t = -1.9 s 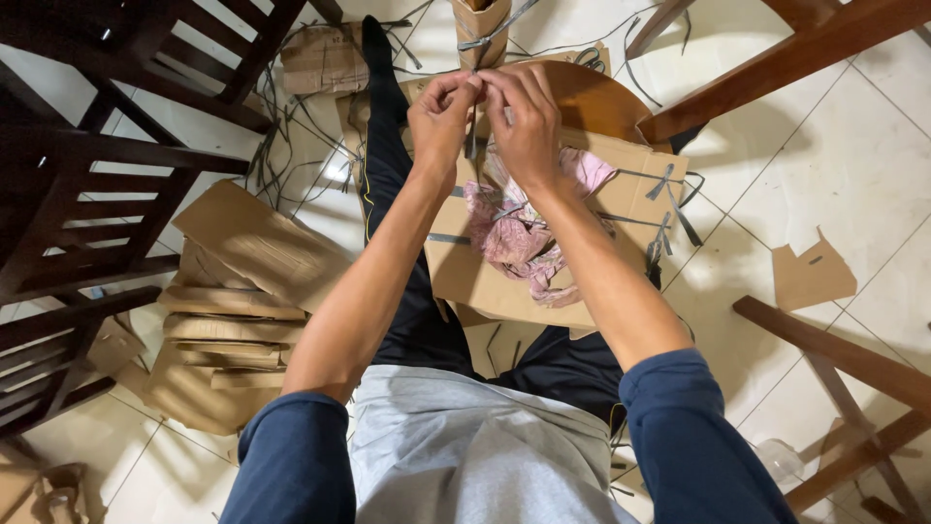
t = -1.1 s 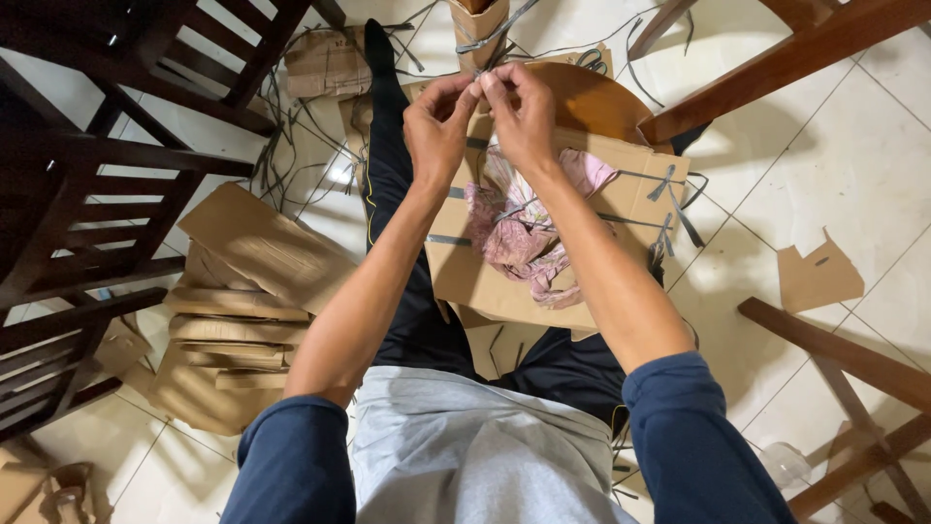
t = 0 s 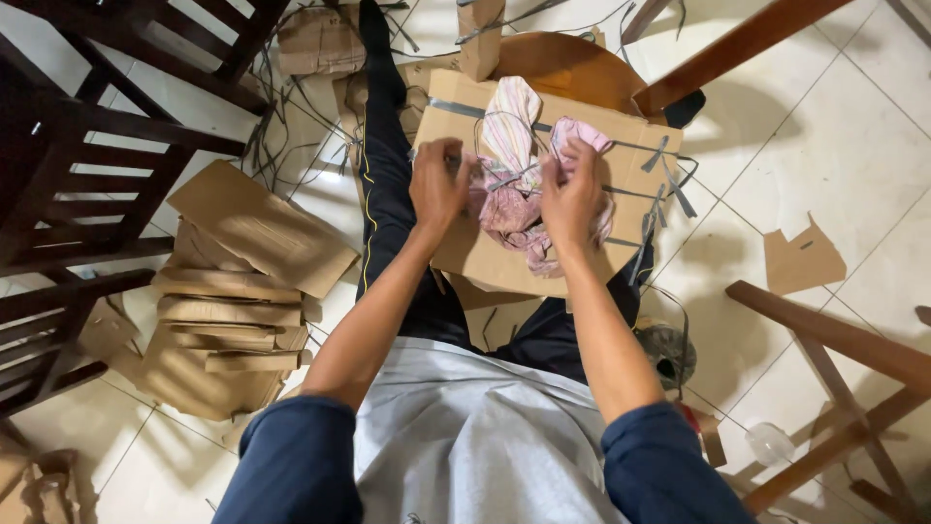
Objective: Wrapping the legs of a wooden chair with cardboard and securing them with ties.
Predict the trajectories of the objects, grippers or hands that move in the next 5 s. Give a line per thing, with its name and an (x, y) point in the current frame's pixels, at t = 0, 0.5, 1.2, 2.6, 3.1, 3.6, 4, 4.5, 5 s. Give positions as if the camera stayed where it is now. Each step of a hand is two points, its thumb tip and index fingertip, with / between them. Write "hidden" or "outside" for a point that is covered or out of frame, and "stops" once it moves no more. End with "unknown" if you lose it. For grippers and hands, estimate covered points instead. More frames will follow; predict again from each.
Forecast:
gray plastic tie: (509, 180) (496, 138) (462, 113) (466, 136) (452, 104) (449, 103) (449, 92) (447, 111) (424, 99)
left hand: (470, 158)/(458, 147) (489, 146)/(493, 134) (460, 117)/(430, 69) (471, 158)/(471, 157) (442, 117)/(440, 121) (429, 113)/(435, 109) (433, 96)/(451, 94) (453, 119)/(449, 99) (403, 114)/(403, 118)
right hand: (547, 155)/(565, 142) (524, 145)/(546, 99) (469, 95)/(449, 78) (461, 90)/(453, 94) (468, 102)/(463, 88) (474, 99)/(465, 93) (463, 91)/(462, 89) (453, 112)/(453, 111) (502, 77)/(504, 91)

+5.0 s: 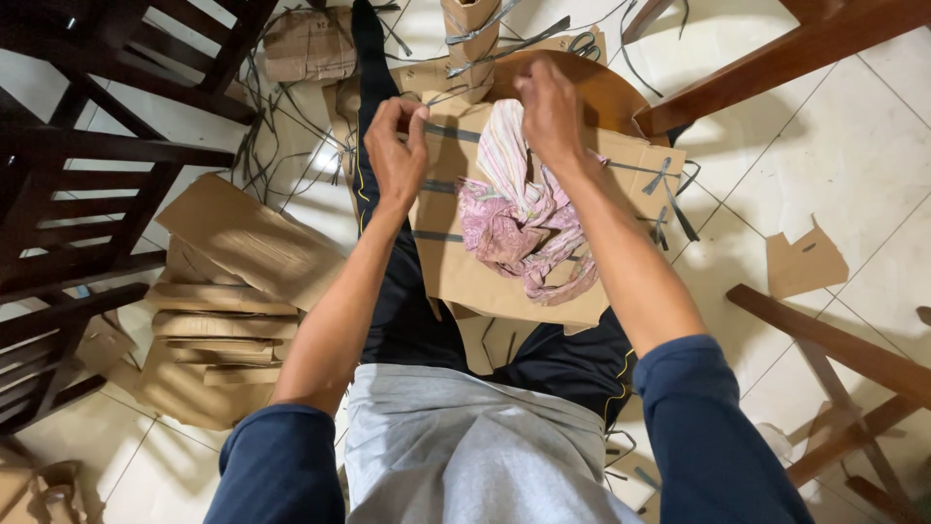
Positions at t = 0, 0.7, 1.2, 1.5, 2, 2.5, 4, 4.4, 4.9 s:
gray plastic tie: (444, 96) (487, 92) (491, 97) (473, 117) (469, 105) (469, 97) (505, 102) (505, 102) hidden
left hand: (422, 112)/(422, 117) (472, 103)/(463, 97) (467, 104)/(459, 104) (463, 98)/(470, 113) (458, 106)/(463, 105) (460, 103)/(454, 97) (450, 126)/(431, 98) (476, 228)/(465, 194) (486, 242)/(474, 207)
right hand: (526, 75)/(528, 90) (502, 92)/(516, 110) (521, 93)/(517, 102) (470, 136)/(463, 124) (473, 112)/(470, 111) (475, 103)/(467, 103) (541, 122)/(537, 113) (567, 236)/(571, 211) (572, 230)/(574, 202)

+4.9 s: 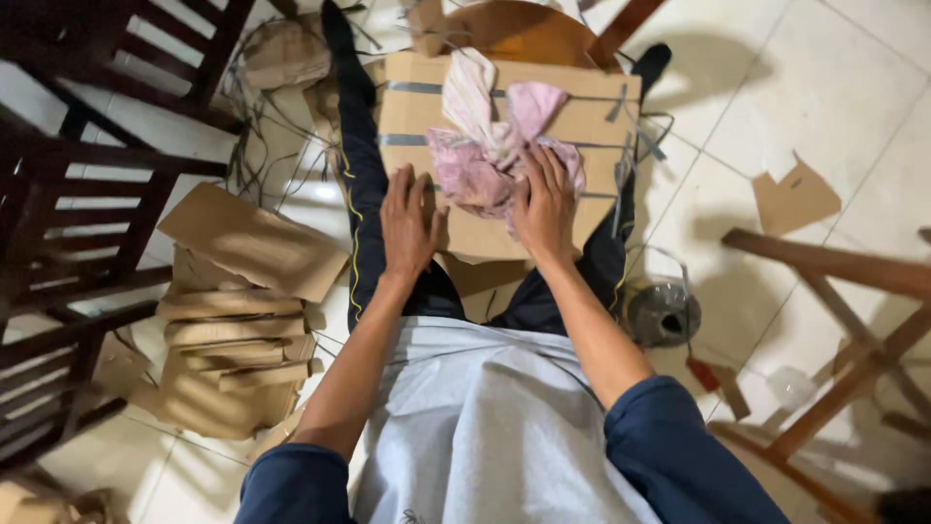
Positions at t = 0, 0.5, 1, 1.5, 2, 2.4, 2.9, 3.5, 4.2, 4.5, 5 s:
left hand: (446, 209)/(426, 176) (459, 209)/(450, 178) (447, 198)/(445, 172) (435, 194)/(429, 177) (423, 194)/(406, 174) (470, 192)/(440, 171) (531, 236)/(475, 185) (549, 277)/(501, 210) (495, 252)/(460, 201) (495, 250)/(457, 200) (511, 266)/(476, 214)
right hand: (523, 182)/(519, 152) (626, 263)/(628, 248) (588, 327)/(589, 318) (591, 312)/(625, 307) (594, 311)/(620, 306) (631, 370)/(629, 363) (653, 383)/(643, 382) (645, 402)/(644, 403) (667, 406)/(661, 408) (688, 407)/(679, 408) (647, 402)/(640, 404)

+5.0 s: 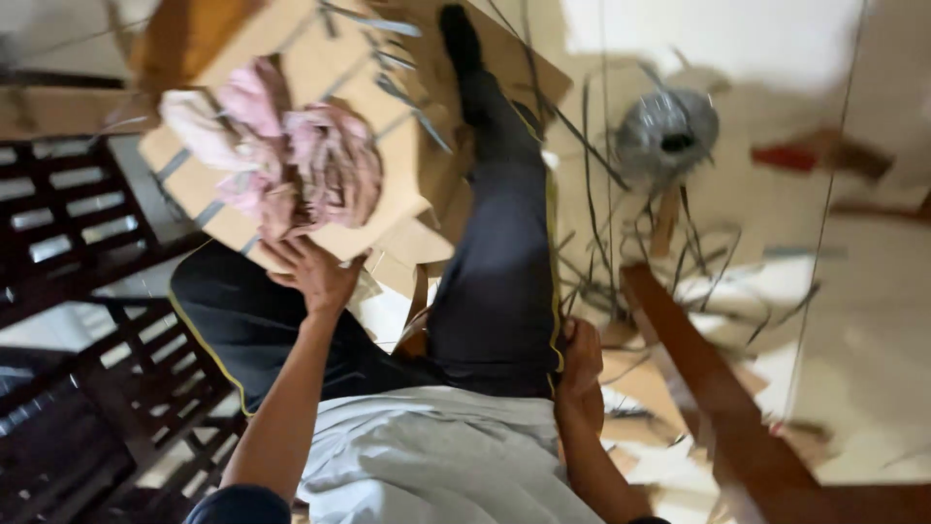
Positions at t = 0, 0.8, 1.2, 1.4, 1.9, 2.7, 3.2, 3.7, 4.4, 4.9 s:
green-handled scissors: outside outside outside outside outside (487, 39) (402, 85) (270, 121) (114, 73) (117, 56)
left hand: (365, 257)/(291, 229) (358, 74)/(305, 20) (391, 64)/(360, 16) (415, 89)/(384, 55) (411, 113)/(404, 89) (395, 99)/(373, 59) (215, 82)/(224, 83) (147, 12)/(163, 5) (219, 86)/(221, 33) (229, 91)/(219, 33)
right hand: (569, 326)/(566, 331) (549, 35)/(554, 32) outside outside outside (487, 34)/(489, 31) (391, 137)/(386, 114) (265, 147)/(280, 162) (97, 53)/(112, 109) (108, 64)/(126, 105)

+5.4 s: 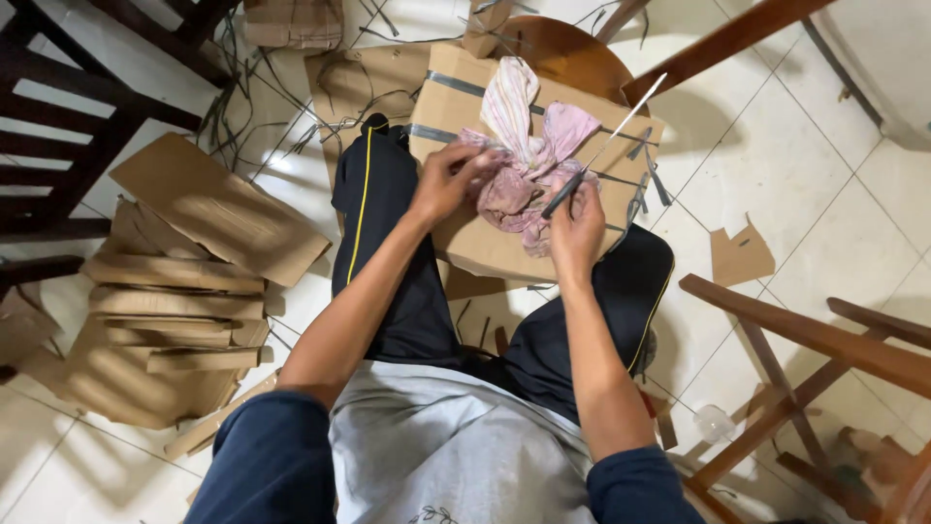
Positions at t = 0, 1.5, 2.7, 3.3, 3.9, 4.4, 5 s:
green-handled scissors: (594, 160) (578, 168) (571, 182) (597, 169) (583, 174) (610, 205) (610, 205)
pink striped cloth: (527, 160) (527, 160) (517, 164) (538, 177) (539, 181) (548, 162) (552, 193)
left hand: (492, 159)/(492, 154) (479, 183)/(479, 179) (542, 234)/(535, 169) (534, 224)/(529, 200) (527, 225)/(522, 197) (520, 233)/(518, 194) (368, 211)/(350, 189)
right hand: (555, 185)/(562, 185) (577, 206)/(581, 198) (669, 242)/(685, 226) (591, 187)/(602, 181) (594, 187)/(591, 180) (508, 197)/(496, 175) (342, 179)/(337, 171)

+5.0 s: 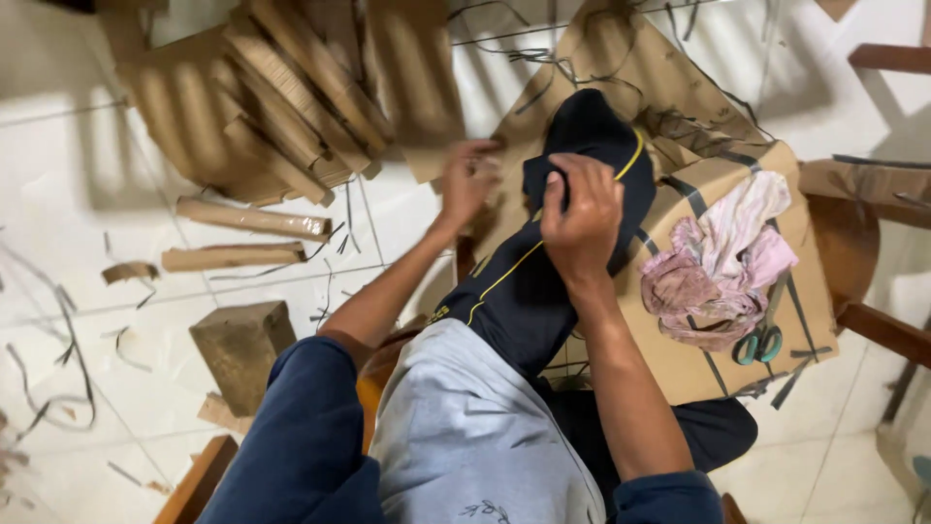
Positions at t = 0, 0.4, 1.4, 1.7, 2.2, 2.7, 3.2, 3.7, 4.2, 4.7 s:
curled cardboard piece: (295, 95) (295, 95) (280, 58) (264, 47) (229, 71) (337, 69) hidden outside outside outside
left hand: (497, 175)/(491, 143) (374, 134)/(363, 125) (331, 126)/(321, 129) (306, 119)/(302, 127) (277, 117)/(271, 121) (336, 175)/(316, 161) (712, 333)/(716, 280) outside outside outside
right hand: (554, 176)/(549, 161) (505, 126)/(496, 116) (528, 113)/(515, 105) (528, 133)/(521, 118) (508, 109)/(499, 101) (498, 131)/(491, 111) (792, 350)/(864, 289) outside outside outside

